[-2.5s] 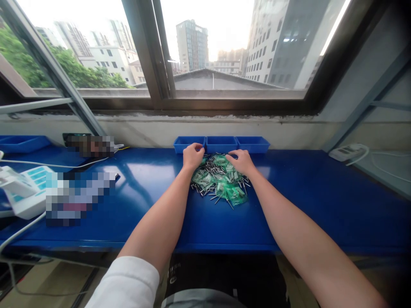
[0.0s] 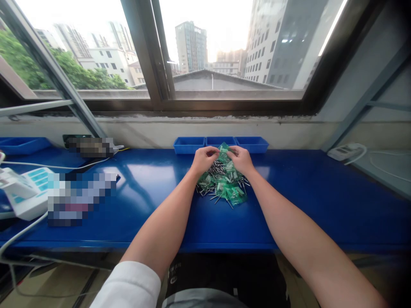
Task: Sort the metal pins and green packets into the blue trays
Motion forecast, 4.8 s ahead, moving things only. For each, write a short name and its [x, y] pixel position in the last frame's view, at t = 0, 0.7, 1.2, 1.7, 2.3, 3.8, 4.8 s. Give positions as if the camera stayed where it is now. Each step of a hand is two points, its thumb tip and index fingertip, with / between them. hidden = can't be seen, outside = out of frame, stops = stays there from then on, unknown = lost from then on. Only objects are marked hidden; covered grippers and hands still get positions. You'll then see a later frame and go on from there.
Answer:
small green packet: [223, 152] [202, 145] hidden hidden hidden hidden hidden
small green packet: hidden [223, 159] [223, 159] [223, 159] [223, 157] [206, 147] [197, 143]
left hand: [219, 154]/[220, 152] [193, 143]/[197, 144] [205, 149]/[206, 147] [207, 152]/[208, 153] [219, 156]/[221, 155] [199, 143]/[200, 147] [210, 157]/[205, 153]
right hand: [226, 152]/[226, 149] [230, 147]/[232, 144] [232, 151]/[232, 155] [230, 160]/[232, 161] [227, 152]/[228, 151] [226, 153]/[227, 156] [224, 162]/[227, 160]

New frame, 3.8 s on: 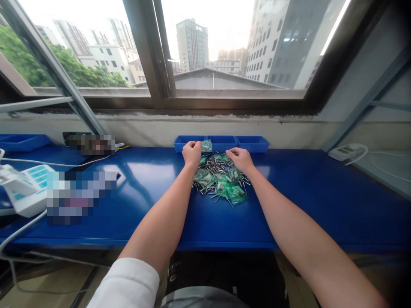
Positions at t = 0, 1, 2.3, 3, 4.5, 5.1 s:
small green packet: [207, 145] [197, 141] [197, 141] [197, 141] hidden hidden
small green packet: [220, 158] [220, 158] [222, 159] [223, 153] [203, 150] [194, 141]
left hand: [200, 142]/[201, 145] [210, 156]/[206, 152] [215, 159]/[212, 156] [217, 154]/[214, 151] [202, 142]/[202, 144] [206, 150]/[204, 144]
right hand: [227, 152]/[227, 155] [224, 161]/[227, 159] [228, 158]/[234, 161] [230, 149]/[231, 151] [228, 153]/[229, 150] [231, 155]/[232, 152]

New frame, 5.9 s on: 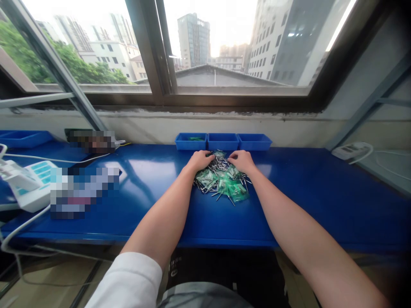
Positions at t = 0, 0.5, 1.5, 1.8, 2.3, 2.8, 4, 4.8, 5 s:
small green packet: [234, 168] [235, 166] [237, 154] [231, 154] [224, 152] [223, 147] [195, 138] stops
left hand: [215, 156]/[212, 153] [215, 155]/[212, 153] [219, 155]/[215, 149] [227, 160]/[226, 152] [221, 152]/[221, 151] [221, 150]/[218, 140] [204, 141]/[189, 130] [210, 155]/[212, 152] [213, 157]/[212, 153]
right hand: [229, 159]/[229, 159] [233, 156]/[234, 153] [237, 144]/[242, 144] [230, 144]/[234, 146] [223, 155]/[225, 150] [224, 151]/[228, 143] [228, 151]/[230, 148] [235, 155]/[235, 153] [233, 155]/[234, 155]

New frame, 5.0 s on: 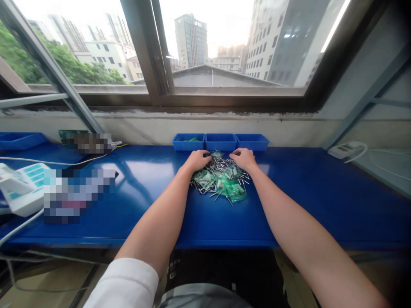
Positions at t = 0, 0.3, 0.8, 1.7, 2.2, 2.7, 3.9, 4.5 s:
left hand: [211, 158]/[211, 154] [211, 157]/[210, 154] [215, 159]/[215, 157] [219, 154]/[221, 156] [220, 155]/[219, 153] [215, 155]/[214, 151] [219, 161]/[219, 158] [223, 160]/[222, 157]
right hand: [231, 155]/[232, 155] [229, 155]/[230, 158] [223, 161]/[223, 161] [225, 152]/[225, 149] [227, 152]/[224, 149] unknown

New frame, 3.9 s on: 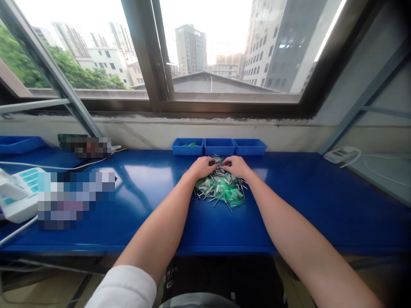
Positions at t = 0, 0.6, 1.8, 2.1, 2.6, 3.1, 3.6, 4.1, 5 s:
silver metal pin: hidden [221, 158] [239, 146] hidden hidden hidden hidden hidden hidden
left hand: [218, 165]/[218, 163] [222, 165]/[221, 162] [216, 163]/[215, 158] [216, 164]/[215, 161] [216, 164]/[216, 163] [216, 164]/[216, 163] [217, 162]/[218, 158] [216, 158]/[218, 159] [214, 157]/[215, 157]
right hand: [223, 167]/[222, 166] [223, 161]/[222, 157] [239, 154]/[241, 144] [240, 156]/[249, 144] [233, 157]/[232, 155] [224, 167]/[223, 167] [223, 160]/[222, 160] [222, 158]/[221, 158] [240, 153]/[243, 144]

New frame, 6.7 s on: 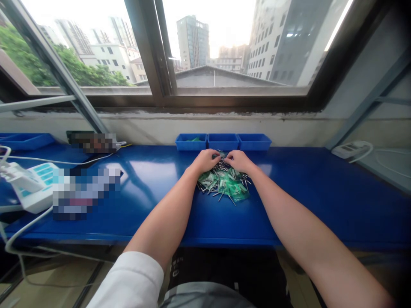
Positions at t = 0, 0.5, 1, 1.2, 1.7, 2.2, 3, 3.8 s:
silver metal pin: [224, 159] [224, 154] [223, 152] [228, 148] [246, 141] hidden hidden hidden
right hand: [224, 160]/[226, 163] [226, 150]/[230, 157] [226, 152]/[226, 154] [233, 148]/[231, 147] [240, 151]/[250, 138] [226, 160]/[227, 159] [226, 156]/[227, 160] [225, 157]/[223, 154]

